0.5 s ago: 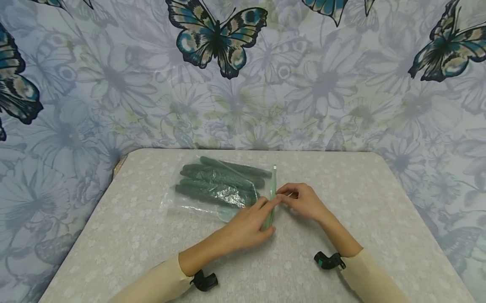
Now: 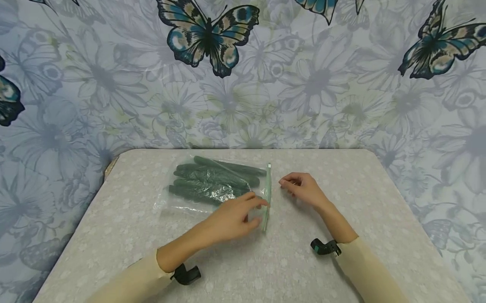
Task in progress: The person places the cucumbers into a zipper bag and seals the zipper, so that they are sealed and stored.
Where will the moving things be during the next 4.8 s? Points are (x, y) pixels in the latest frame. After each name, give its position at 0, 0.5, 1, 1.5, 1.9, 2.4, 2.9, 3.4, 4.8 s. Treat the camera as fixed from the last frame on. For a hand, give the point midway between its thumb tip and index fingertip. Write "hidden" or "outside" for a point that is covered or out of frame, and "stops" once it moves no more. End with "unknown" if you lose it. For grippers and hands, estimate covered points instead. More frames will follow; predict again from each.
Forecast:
left hand: (259, 212) (249, 179) (249, 159) (250, 160) (253, 162) (256, 163) (258, 163) (259, 162) (254, 155)
right hand: (274, 182) (272, 171) (267, 166) (265, 167) (264, 167) (264, 166) (263, 166) (263, 169) (262, 187)

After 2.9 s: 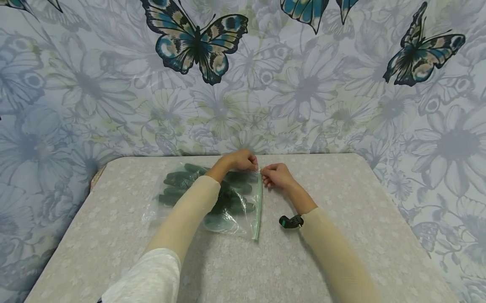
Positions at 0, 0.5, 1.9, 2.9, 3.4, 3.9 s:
left hand: (250, 169) (250, 167) (246, 161) (245, 158) (243, 156) (241, 158)
right hand: (255, 172) (255, 175) (254, 193) (258, 213) (261, 225) (261, 225)

